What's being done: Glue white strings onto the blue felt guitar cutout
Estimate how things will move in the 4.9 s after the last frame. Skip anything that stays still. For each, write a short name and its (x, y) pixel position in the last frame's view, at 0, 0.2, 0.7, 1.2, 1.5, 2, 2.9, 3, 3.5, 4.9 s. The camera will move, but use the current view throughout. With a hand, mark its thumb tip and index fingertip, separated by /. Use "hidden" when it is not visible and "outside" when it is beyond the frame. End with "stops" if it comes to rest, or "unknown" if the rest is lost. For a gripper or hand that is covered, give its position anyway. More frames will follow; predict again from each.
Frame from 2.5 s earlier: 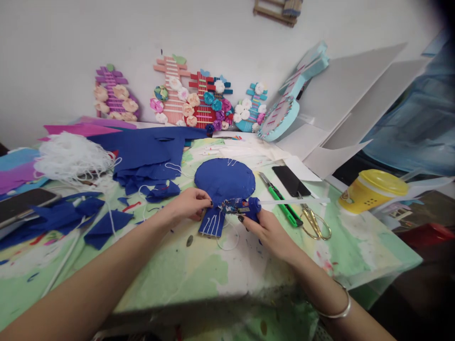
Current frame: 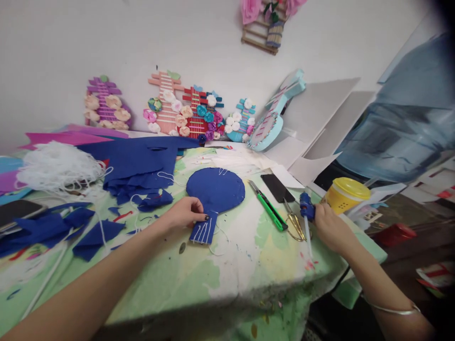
blue felt guitar cutout: (214, 195) (214, 195) (213, 186) (217, 153) (225, 140) (227, 169) (223, 166) (223, 165) (226, 147) (232, 152)
blue hot glue gun: (308, 207) (307, 209) (317, 218) stops
white string piece: (217, 237) (219, 236) (207, 231) (202, 168) (215, 137) (224, 169) (218, 166) (218, 165) (219, 150) (225, 153)
left hand: (212, 219)/(202, 214) (213, 210)/(202, 212) (206, 193)/(199, 196) (190, 176)/(185, 178) (193, 182)/(184, 184) (194, 187)/(190, 183) (207, 181)/(200, 177) (209, 180)/(203, 178) (212, 181)/(208, 180) (212, 184)/(210, 184)
right hand: (318, 216)/(313, 213) (317, 219)/(315, 215) (243, 198)/(237, 183) (244, 153)/(239, 150) (257, 133)/(254, 129) (252, 155)/(249, 152) (243, 172)/(244, 168) (243, 173)/(244, 167) (245, 168)/(248, 158) (250, 168)/(253, 157)

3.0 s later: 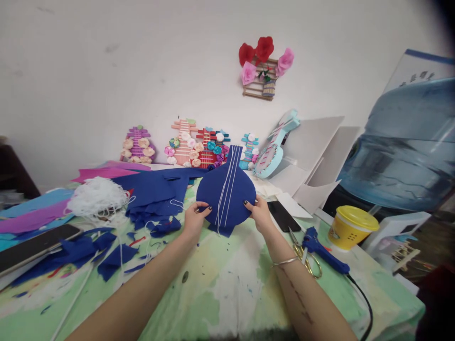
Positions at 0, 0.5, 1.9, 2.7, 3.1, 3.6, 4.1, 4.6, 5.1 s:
blue felt guitar cutout: (225, 194) (228, 179) (234, 182) (235, 183) (235, 182) (235, 182) (235, 183) (235, 182) (232, 188)
white string piece: (221, 194) (222, 181) (228, 183) (228, 180) (228, 179) (227, 179) (228, 180) (229, 179) (225, 186)
left hand: (213, 208)/(208, 206) (215, 208)/(212, 208) stops
right hand: (244, 201)/(246, 196) (245, 196)/(247, 187) (250, 196)/(253, 186) stops

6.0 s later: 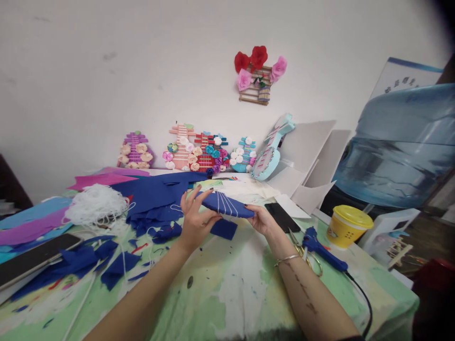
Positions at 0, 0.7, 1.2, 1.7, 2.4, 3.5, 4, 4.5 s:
blue hot glue gun: (320, 248) (320, 248) (316, 245) (311, 236) (262, 249) (260, 250) (260, 252) (259, 254)
white string piece: (218, 202) (221, 207) (223, 207) (224, 208) stops
left hand: (221, 213)/(219, 216) (226, 223)/(225, 227) (224, 222)/(225, 228) (225, 223)/(227, 228) stops
right hand: (245, 208)/(244, 204) (299, 217)/(296, 211) (325, 259)/(325, 253) (299, 247)/(297, 250) (251, 260)/(257, 274) (251, 261)/(257, 278) unknown

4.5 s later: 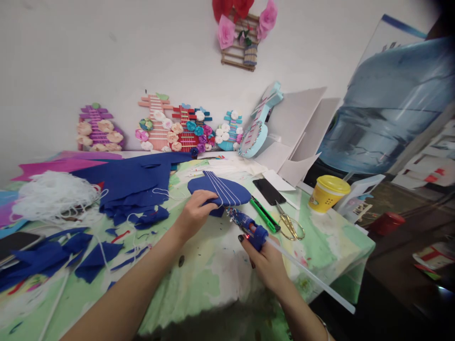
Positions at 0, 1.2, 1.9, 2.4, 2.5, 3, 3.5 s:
blue felt guitar cutout: (218, 189) (218, 189) (228, 173) (230, 171) (230, 171) (227, 172) (228, 162)
blue hot glue gun: (250, 228) (309, 217) stops
white string piece: (215, 188) (214, 187) (223, 176) (227, 173) (227, 173) (224, 172) (225, 162)
right hand: (244, 236)/(249, 246) (253, 192)/(254, 199) (248, 185)/(249, 183) (251, 184)/(252, 182) (250, 184)/(252, 182) (249, 184)/(250, 182) (251, 180)/(253, 179)

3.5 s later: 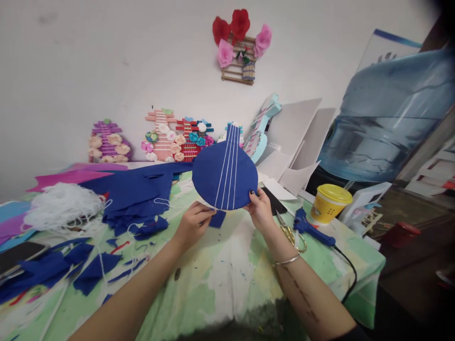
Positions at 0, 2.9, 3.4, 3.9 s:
blue felt guitar cutout: (225, 172) (209, 178) (208, 189) (208, 192)
white string piece: (222, 172) hidden (208, 189) (211, 212)
right hand: (248, 191)/(251, 189) (239, 196)/(241, 191) (233, 205)/(233, 197) (217, 226)/(214, 213)

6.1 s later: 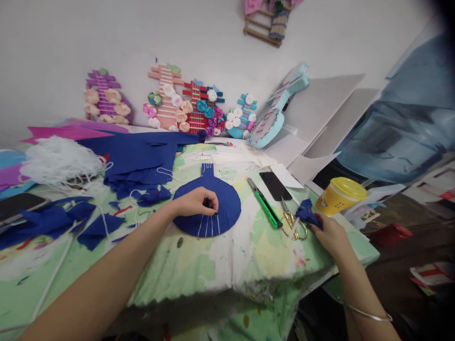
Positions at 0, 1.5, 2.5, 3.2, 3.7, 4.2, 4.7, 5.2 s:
blue hot glue gun: (308, 214) (253, 230) (251, 226) (252, 228) (251, 222) (248, 217) stops
right hand: (313, 224)/(313, 217) (251, 239)/(263, 252) (249, 235)/(262, 251) (251, 238)/(263, 254) (248, 232)/(260, 246) (244, 225)/(257, 241) stops

